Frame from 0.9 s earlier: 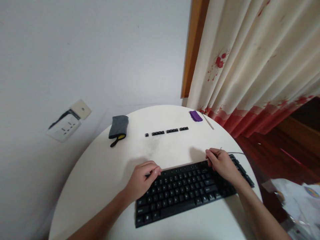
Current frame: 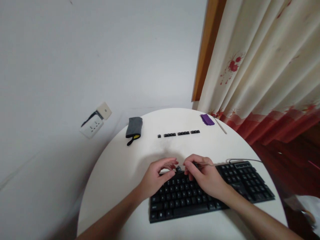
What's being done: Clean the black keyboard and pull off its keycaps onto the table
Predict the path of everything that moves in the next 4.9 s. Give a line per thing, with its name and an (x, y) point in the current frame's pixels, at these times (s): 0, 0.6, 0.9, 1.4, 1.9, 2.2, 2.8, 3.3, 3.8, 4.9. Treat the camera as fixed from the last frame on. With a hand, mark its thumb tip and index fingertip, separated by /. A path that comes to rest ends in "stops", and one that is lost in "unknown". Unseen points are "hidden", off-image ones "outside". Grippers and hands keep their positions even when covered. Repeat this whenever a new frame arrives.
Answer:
wire keycap puller: (193, 165) (188, 174) (190, 172) (192, 170) (191, 179) (206, 142) (208, 131) (208, 130) (205, 130) (247, 152)
black keycap: (178, 169) (177, 173) (178, 172) (177, 169) (179, 174) (198, 139) (203, 131) stops
left hand: (175, 172)/(177, 161) (179, 178)/(179, 171) (178, 173)/(178, 170) (175, 171)/(176, 167) (178, 175)/(178, 175) (170, 163)/(172, 169) (169, 163)/(170, 169) (169, 164)/(171, 170) (169, 164)/(171, 170) (172, 165)/(172, 172)
right hand: (186, 163)/(186, 171) (182, 174)/(178, 178) (184, 172)/(180, 175) (189, 168)/(182, 169) (180, 180)/(176, 177) (198, 142)/(197, 141) (204, 134)/(205, 135) (205, 134)/(207, 134) (202, 133)/(204, 134) (247, 142)/(245, 149)

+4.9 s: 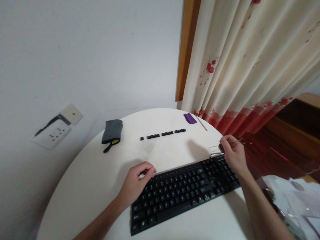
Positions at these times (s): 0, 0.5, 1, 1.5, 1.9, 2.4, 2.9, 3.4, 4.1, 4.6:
wire keycap puller: (222, 147) (217, 154) (217, 154) (216, 155) (216, 154) (211, 153) (202, 154) (172, 167) (172, 178) (186, 146)
black keycap: hidden hidden hidden hidden (201, 161) (199, 156) (193, 155) (160, 178) (159, 176) (177, 146)
left hand: (154, 169)/(154, 176) (155, 169)/(155, 177) (155, 169)/(155, 177) (155, 170)/(155, 176) (155, 170)/(155, 177) (155, 171)/(156, 177) (154, 170)/(156, 176) (158, 181)/(159, 177) (156, 175)/(158, 175) (148, 168)/(152, 172)
right hand: (222, 138)/(221, 144) (209, 150)/(213, 158) (208, 151)/(213, 159) (206, 151)/(210, 160) (209, 148)/(211, 157) (207, 150)/(202, 151) (193, 152)/(191, 155) (158, 169)/(163, 180) (162, 180)/(155, 177) (178, 148)/(177, 147)

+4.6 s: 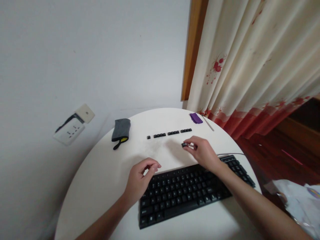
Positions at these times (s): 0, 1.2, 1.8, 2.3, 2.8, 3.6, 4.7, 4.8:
wire keycap puller: (193, 145) (200, 126) (199, 127) (199, 127) (199, 127) (199, 126) (227, 154) (226, 154)
black keycap: (183, 145) (195, 128) stops
left hand: (156, 165)/(159, 169) (158, 166)/(160, 171) (158, 167)/(160, 172) (159, 168)/(160, 173) (158, 168)/(160, 174) (159, 168)/(160, 173) (164, 171)/(165, 175) (164, 171)/(165, 175)
right hand: (185, 147)/(183, 145) (195, 131)/(196, 130) (196, 131)/(196, 130) (196, 131)/(196, 130) (196, 131)/(196, 130) (196, 130)/(196, 129) (222, 149)/(222, 156) (221, 149)/(221, 157)

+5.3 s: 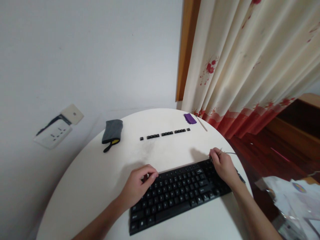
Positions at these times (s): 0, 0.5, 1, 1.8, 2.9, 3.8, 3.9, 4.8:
wire keycap puller: (217, 155) (217, 155) (176, 163) (170, 173) (177, 166) (199, 128) (199, 128) (198, 124)
black keycap: hidden (207, 161) (162, 169) (155, 175) (166, 166) (192, 128) stops
left hand: (156, 174)/(156, 179) (157, 174)/(157, 179) (154, 174)/(156, 160) (157, 177)/(160, 172) (152, 168)/(156, 171) (149, 165)/(152, 174) stops
right hand: (211, 151)/(212, 159) (217, 147)/(215, 155) (172, 161)/(172, 167) (166, 174)/(163, 175) (168, 168)/(167, 167) (195, 132)/(194, 130) (195, 130)/(195, 129) (194, 129)/(196, 131)

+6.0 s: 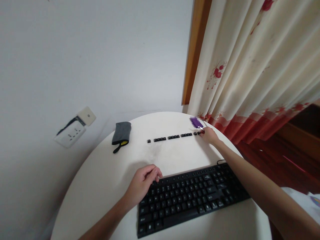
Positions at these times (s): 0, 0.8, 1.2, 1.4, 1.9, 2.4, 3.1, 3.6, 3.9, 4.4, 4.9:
wire keycap puller: (203, 129) (202, 129) (203, 129) (210, 124) (234, 158) (227, 161) (223, 162) (180, 173) (176, 182) (175, 184) (184, 179)
black keycap: hidden hidden hidden hidden hidden hidden (211, 165) (164, 178) (166, 180) (166, 181) (171, 180)
left hand: (159, 169)/(161, 178) (159, 169)/(161, 178) (159, 169)/(160, 179) (159, 169)/(161, 179) (161, 170)/(162, 180) (161, 170)/(163, 179) (161, 171)/(164, 174) (165, 181)/(168, 170) (168, 186)/(167, 178) (169, 186)/(168, 181) (167, 182)/(171, 180)
right hand: (200, 134)/(201, 134) (200, 135)/(200, 134) (200, 135)/(200, 134) (207, 125)/(204, 129) (227, 152)/(228, 159) (221, 158)/(222, 165) (219, 153)/(217, 161) (172, 171)/(170, 179) (171, 183)/(167, 188) (171, 185)/(167, 189) (178, 174)/(176, 183)

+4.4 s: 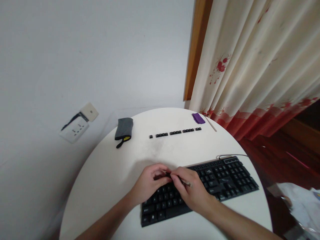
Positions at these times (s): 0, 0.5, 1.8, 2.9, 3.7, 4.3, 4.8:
wire keycap puller: (177, 177) (186, 173) (211, 128) (207, 125) (207, 125) (206, 132) (157, 175)
black keycap: (168, 175) (173, 174) (205, 130) (203, 128) (203, 128) (200, 130) (200, 130)
left hand: (170, 179)/(170, 175) (169, 175)/(172, 174) (157, 161)/(161, 170) (157, 162)/(161, 171) (158, 162)/(162, 171) (147, 154)/(151, 157) (147, 173)/(144, 181)
right hand: (173, 178)/(169, 182) (179, 168)/(178, 177) (207, 132)/(207, 131) (204, 130)/(205, 130) (204, 130)/(205, 130) (210, 123)/(199, 129) (151, 169)/(153, 176)

